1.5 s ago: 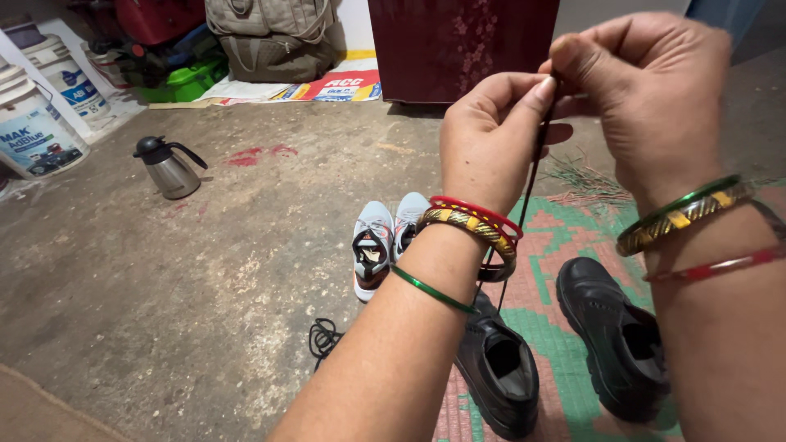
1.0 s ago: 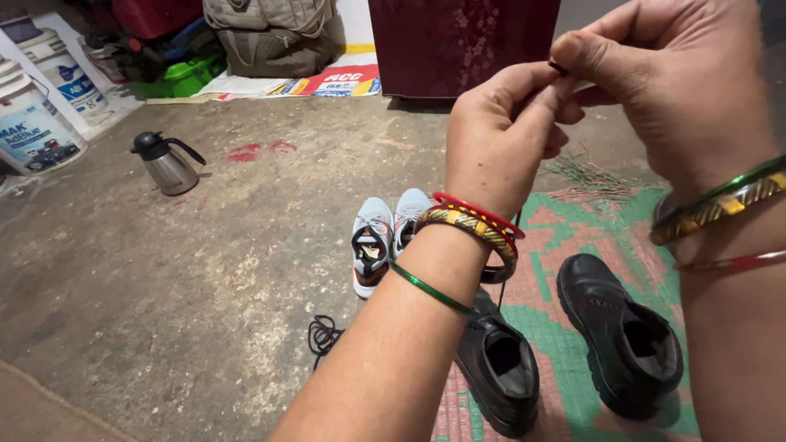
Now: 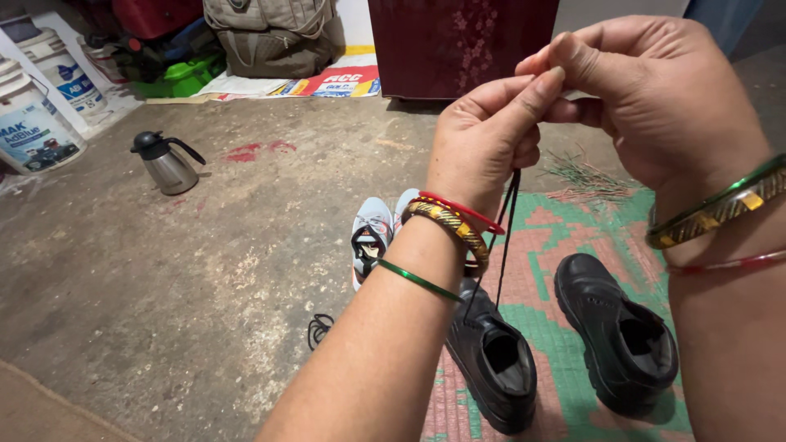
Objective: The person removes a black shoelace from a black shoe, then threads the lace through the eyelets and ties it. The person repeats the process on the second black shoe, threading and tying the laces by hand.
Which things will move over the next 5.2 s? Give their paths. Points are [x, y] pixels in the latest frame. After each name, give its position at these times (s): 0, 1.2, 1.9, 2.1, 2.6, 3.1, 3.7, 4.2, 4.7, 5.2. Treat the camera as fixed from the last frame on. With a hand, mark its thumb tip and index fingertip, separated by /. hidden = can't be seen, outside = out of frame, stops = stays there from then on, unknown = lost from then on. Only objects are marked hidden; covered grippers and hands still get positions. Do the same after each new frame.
black shoelace: [511, 209] [517, 187] [523, 184] [526, 183] [522, 187] [504, 184] [506, 271] [500, 272] [516, 222] [528, 189]
left hand: [543, 82]/[558, 87] [480, 55]/[487, 45] [531, 52]/[543, 53] [543, 58]/[557, 63] [563, 76]/[571, 75] [516, 48]/[518, 49] [531, 46]/[539, 46] [516, 60]/[522, 49] [551, 101]/[542, 8] [553, 84]/[562, 73]
right hand: [565, 37]/[541, 65] [519, 78]/[505, 84] [552, 53]/[551, 48] [555, 48]/[555, 49] [576, 53]/[572, 58] [544, 106]/[525, 89] [510, 202]/[508, 208] [555, 51]/[538, 61] [550, 66]/[551, 71] [556, 47]/[562, 54]

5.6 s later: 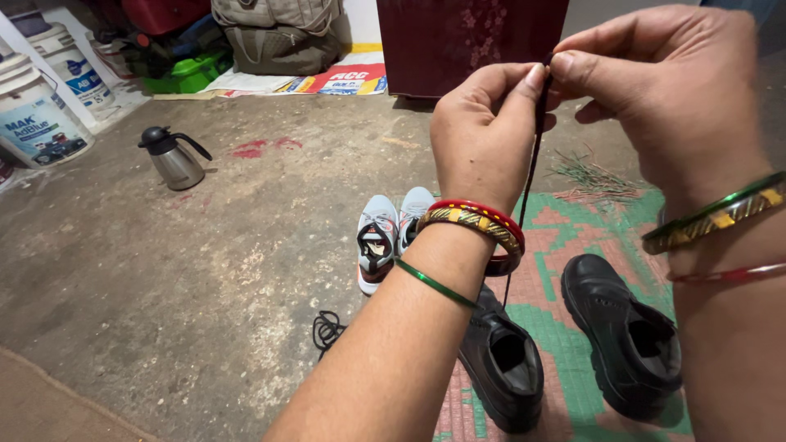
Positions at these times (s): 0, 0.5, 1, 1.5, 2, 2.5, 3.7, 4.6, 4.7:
black shoelace: [529, 184] [539, 187] [542, 189] [519, 211] [560, 131] [536, 189] [529, 213] [527, 208] [533, 208]
left hand: [538, 69]/[548, 70] [562, 74]/[576, 64] [568, 74]/[577, 62] [541, 67]/[546, 55] [554, 164]/[565, 159] [506, 283]/[501, 281] [559, 89]/[569, 69] [526, 95]/[533, 99] [526, 109]/[532, 113]
right hand: [565, 54]/[565, 47] [574, 46]/[577, 45] [578, 43]/[576, 46] [548, 52]/[550, 39] [584, 13]/[572, 60] outside/[575, 58] [578, 53]/[574, 42] [572, 53]/[558, 70] [568, 62]/[556, 79]

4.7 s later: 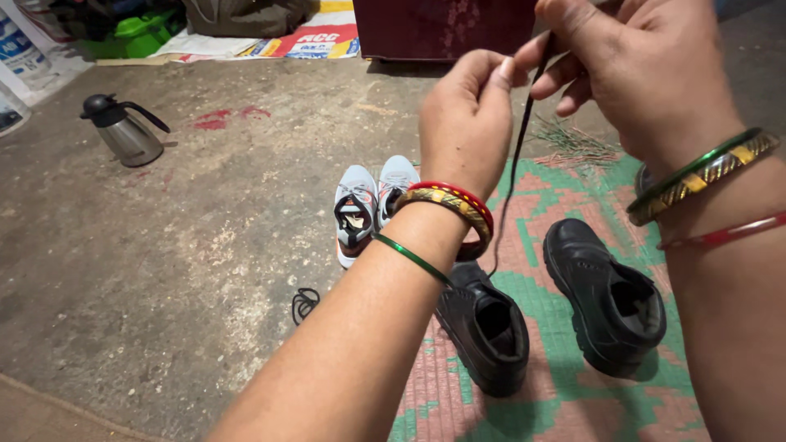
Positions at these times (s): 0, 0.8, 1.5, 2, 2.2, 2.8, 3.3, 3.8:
black shoelace: [515, 166] [536, 294] [513, 283] [523, 310] [485, 307] [413, 329] stops
left hand: [508, 58]/[514, 64] [493, 236]/[494, 234] [478, 251]/[476, 246] [471, 292]/[462, 291] [467, 289]/[464, 284] [479, 294]/[475, 292] [489, 299]/[482, 292] [486, 296]/[489, 294]
right hand: outside/[541, 20] [500, 203]/[500, 206] [493, 246]/[489, 240] [493, 271]/[498, 265] [492, 300]/[513, 296] [486, 301]/[504, 294] [497, 299]/[506, 297] [501, 301]/[514, 296]

